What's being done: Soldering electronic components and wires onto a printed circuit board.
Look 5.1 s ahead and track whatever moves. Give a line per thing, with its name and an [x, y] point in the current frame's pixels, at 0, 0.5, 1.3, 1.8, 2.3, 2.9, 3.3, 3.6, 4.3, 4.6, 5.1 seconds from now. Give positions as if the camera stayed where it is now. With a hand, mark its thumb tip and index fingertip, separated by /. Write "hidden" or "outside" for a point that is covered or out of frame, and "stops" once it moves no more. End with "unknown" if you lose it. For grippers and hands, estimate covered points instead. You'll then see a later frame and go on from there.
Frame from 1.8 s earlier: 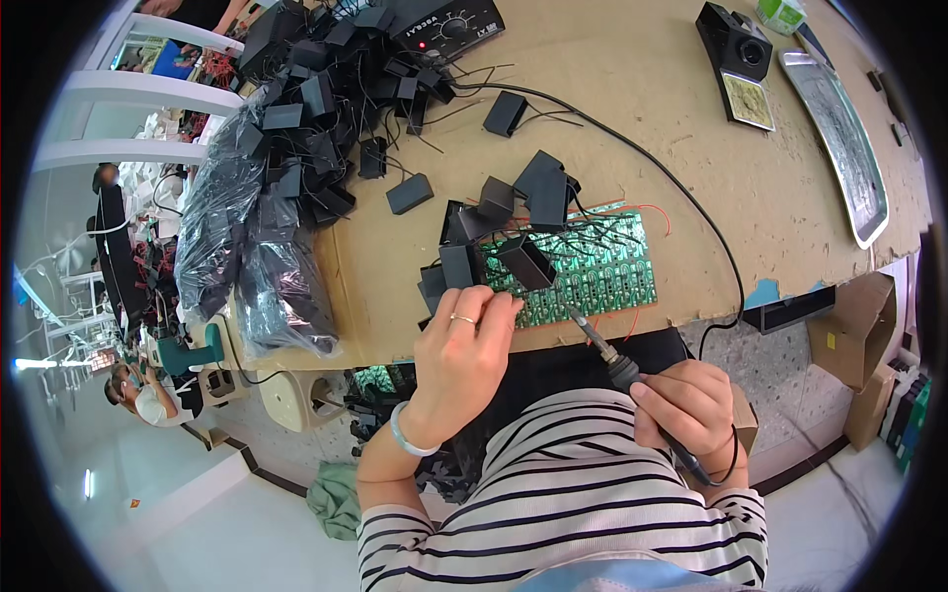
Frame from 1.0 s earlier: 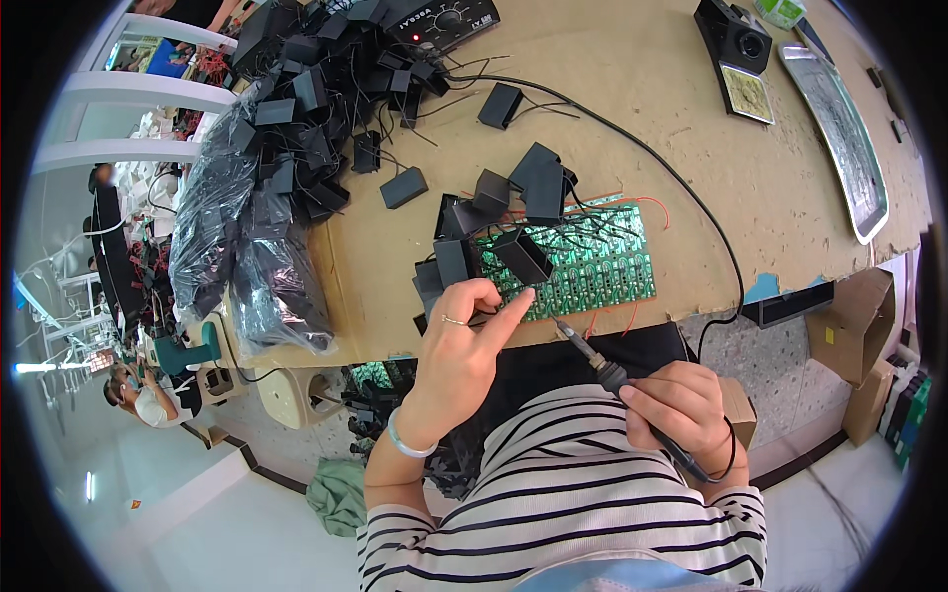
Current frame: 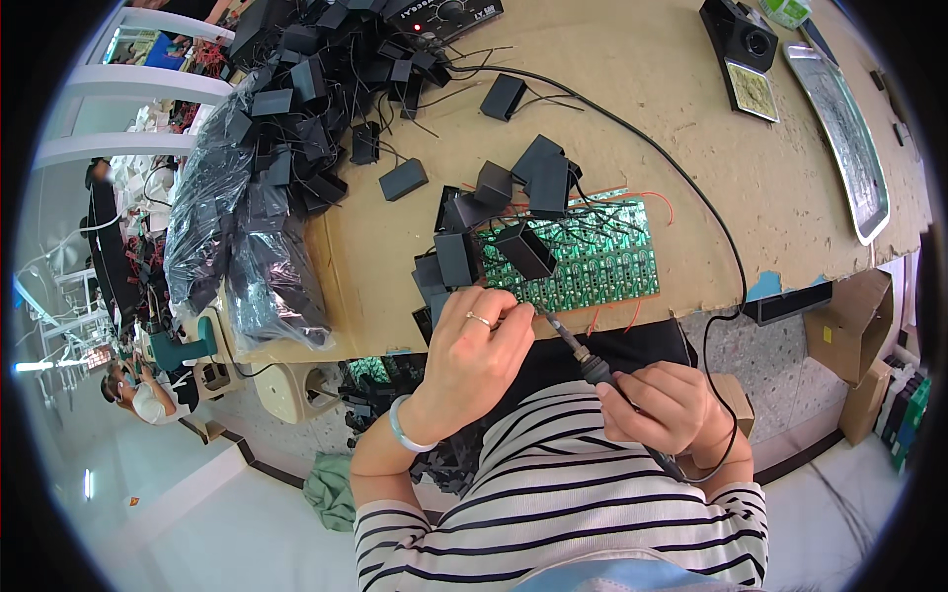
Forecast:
soldering iron: [601, 374] [637, 372] [646, 373] [652, 367] [650, 368] [634, 365] [619, 348] [611, 346] [648, 361] stops
black plastic box with wires: hidden hidden hidden [336, 182] [404, 203] hidden hidden hidden hidden hidden [479, 298]
left hand: [521, 321]/[528, 308] [521, 322]/[528, 308] [505, 316]/[511, 307] [324, 178]/[301, 179] [359, 217]/[361, 212] [509, 312]/[529, 281] [520, 302]/[535, 281] [521, 304]/[534, 282] [521, 305]/[530, 281] [521, 304]/[532, 282] [451, 254]/[430, 235]
right hand: [617, 393]/[608, 385] [652, 388]/[646, 382] [659, 390]/[659, 379] [666, 389]/[663, 379] [663, 387]/[662, 378] [646, 380]/[645, 368] [632, 363]/[626, 350] [622, 364]/[618, 352] [655, 379]/[655, 369] [658, 378]/[658, 369] [663, 377]/[663, 367]

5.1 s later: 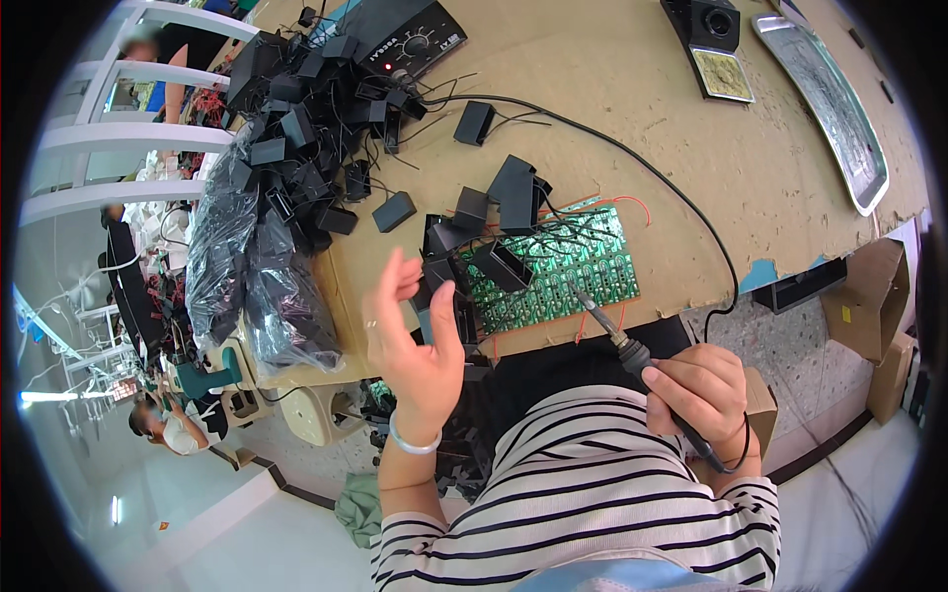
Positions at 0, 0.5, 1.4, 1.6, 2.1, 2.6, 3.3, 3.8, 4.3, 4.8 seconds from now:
soldering iron: [638, 361] [643, 372] [613, 375] [609, 375] [628, 382] [647, 370] [648, 370] [640, 371] [628, 356] [617, 350]
black plastic box with wires: [462, 317] [473, 336] hidden hidden hidden hidden [462, 352] [462, 352] hidden hidden
black plastic box with wires: [394, 212] [394, 212] [394, 212] [394, 212] [394, 212] [394, 212] [407, 205] [383, 316] hidden hidden
left hand: [433, 278]/[412, 263] [465, 295]/[473, 279] [519, 323]/[525, 310] [519, 322]/[525, 311] [521, 329]/[526, 313] [517, 326]/[522, 309] [393, 173]/[365, 175] [360, 264]/[380, 251] [532, 303]/[535, 291] [524, 307]/[530, 284]
right hand: [653, 379]/[648, 369] [657, 388]/[650, 377] [628, 389]/[621, 379] [623, 388]/[615, 379] [642, 398]/[633, 391] [662, 389]/[655, 378] [663, 388]/[658, 381] [656, 383]/[653, 376] [644, 368]/[637, 359] [635, 365]/[627, 351]

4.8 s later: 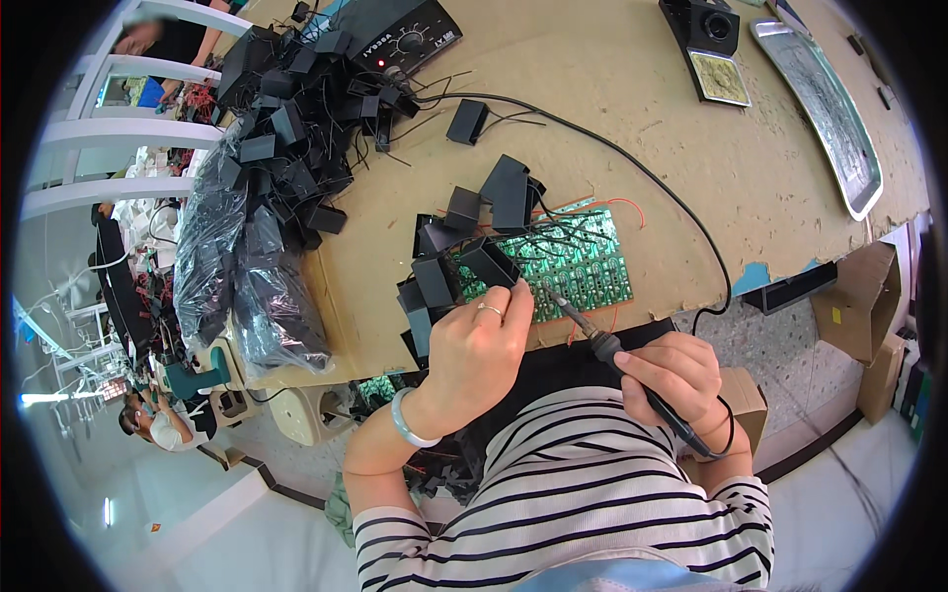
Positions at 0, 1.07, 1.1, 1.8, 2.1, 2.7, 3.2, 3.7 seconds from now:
soldering iron: [610, 352] [640, 362] [639, 362] [642, 369] [639, 378] [629, 382] [615, 376] [608, 381]
left hand: [517, 309]/[522, 286] [509, 317]/[519, 290] [509, 317]/[519, 290] [509, 350]/[518, 331] [486, 352]/[500, 338] [503, 355]/[519, 345] [514, 326]/[527, 311] [518, 328]/[530, 310]
right hand: [627, 367]/[620, 353] [654, 380]/[648, 368] [653, 381]/[648, 368] [656, 388]/[651, 375] [653, 396]/[649, 385] [645, 398]/[640, 388] [628, 393]/[623, 384] [617, 403]/[612, 393]

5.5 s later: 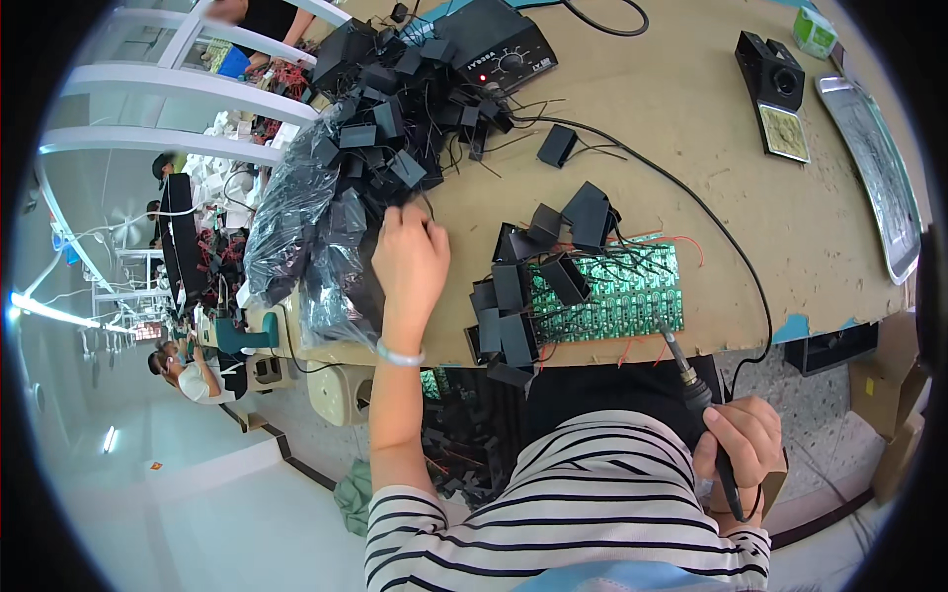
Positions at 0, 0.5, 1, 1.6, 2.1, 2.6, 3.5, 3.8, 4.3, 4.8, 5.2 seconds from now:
soldering iron: [699, 401] [695, 399] [696, 398] [678, 390] [665, 376] [658, 379] [687, 399] [674, 404] [665, 402] [674, 415] [701, 403]
left hand: [430, 228]/[419, 224] [465, 247]/[462, 228] [472, 261]/[471, 253] [574, 319]/[587, 309] [594, 309]/[595, 302] [596, 310]/[595, 303] [576, 312]/[595, 296] [583, 335]/[603, 322] stops
right hand: [707, 424]/[710, 410] [700, 425]/[703, 411] [702, 421]/[705, 408] [689, 407]/[686, 394] [675, 395]/[671, 381] [663, 402]/[661, 389] [696, 416]/[696, 404] [686, 421]/[683, 407] [674, 418]/[673, 406] [685, 430]/[682, 420] [708, 421]/[711, 409]

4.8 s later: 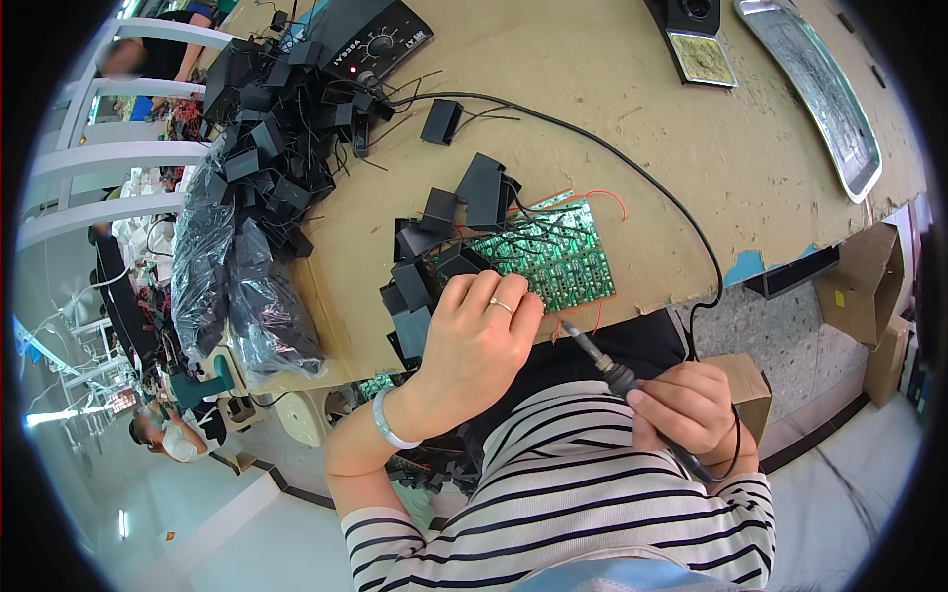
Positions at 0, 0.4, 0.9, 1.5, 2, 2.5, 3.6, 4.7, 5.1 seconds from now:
soldering iron: [625, 385] [653, 368] [662, 361] [655, 364] [638, 351] [619, 345] [655, 359] [651, 369] [635, 374]
left hand: [513, 320]/[527, 298] [511, 321]/[527, 300] [477, 281]/[469, 256] [280, 244]/[292, 224] [505, 294]/[531, 268] [516, 286]/[533, 272] [527, 275]/[527, 276] [491, 302]/[508, 277] [524, 300]/[536, 294]
right hand: [642, 397]/[634, 391] [666, 385]/[664, 375] [675, 382]/[671, 372] [670, 383]/[667, 372] [652, 370]/[650, 358] [637, 361]/[630, 349] [668, 375]/[665, 366] [664, 386]/[662, 376] [649, 389]/[644, 380]

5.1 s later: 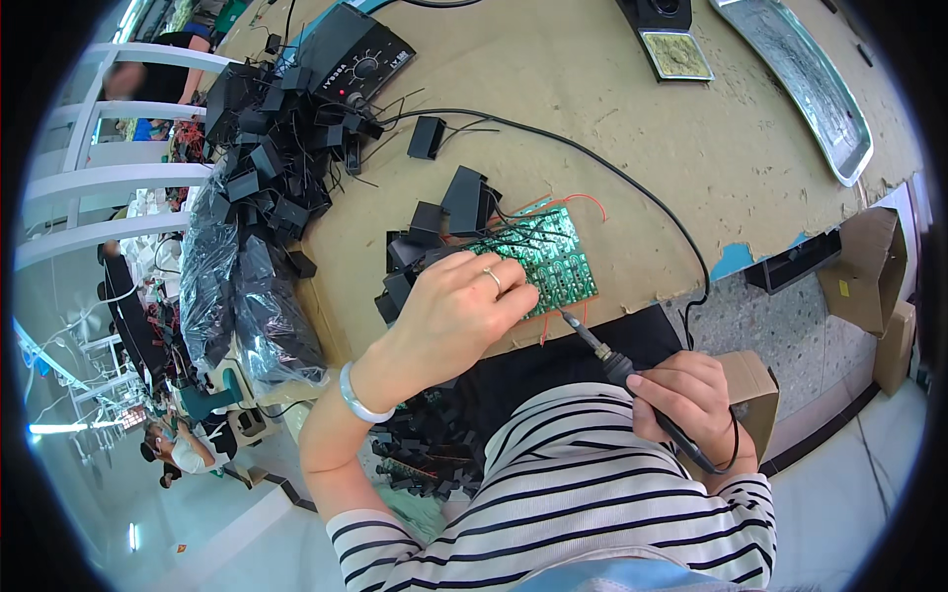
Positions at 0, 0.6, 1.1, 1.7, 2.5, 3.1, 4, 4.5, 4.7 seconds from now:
soldering iron: [624, 373] [611, 368] [617, 377] [646, 367] [794, 207] [798, 241] [643, 374] [636, 368] [625, 367]
left hand: [510, 305]/[520, 299] [526, 308]/[523, 299] [531, 304]/[523, 300] [528, 306]/[523, 299] [523, 290]/[522, 281] [512, 293]/[518, 286] [510, 306]/[519, 293] [519, 305]/[523, 294] [518, 306]/[523, 294]
right hand: [640, 387]/[632, 379] [627, 382]/[619, 372] [630, 393]/[625, 385] [661, 382]/[657, 372] [795, 222]/[802, 212] [801, 252]/[807, 247] [658, 388]/[662, 375] [648, 382]/[651, 366] [640, 381]/[642, 366]

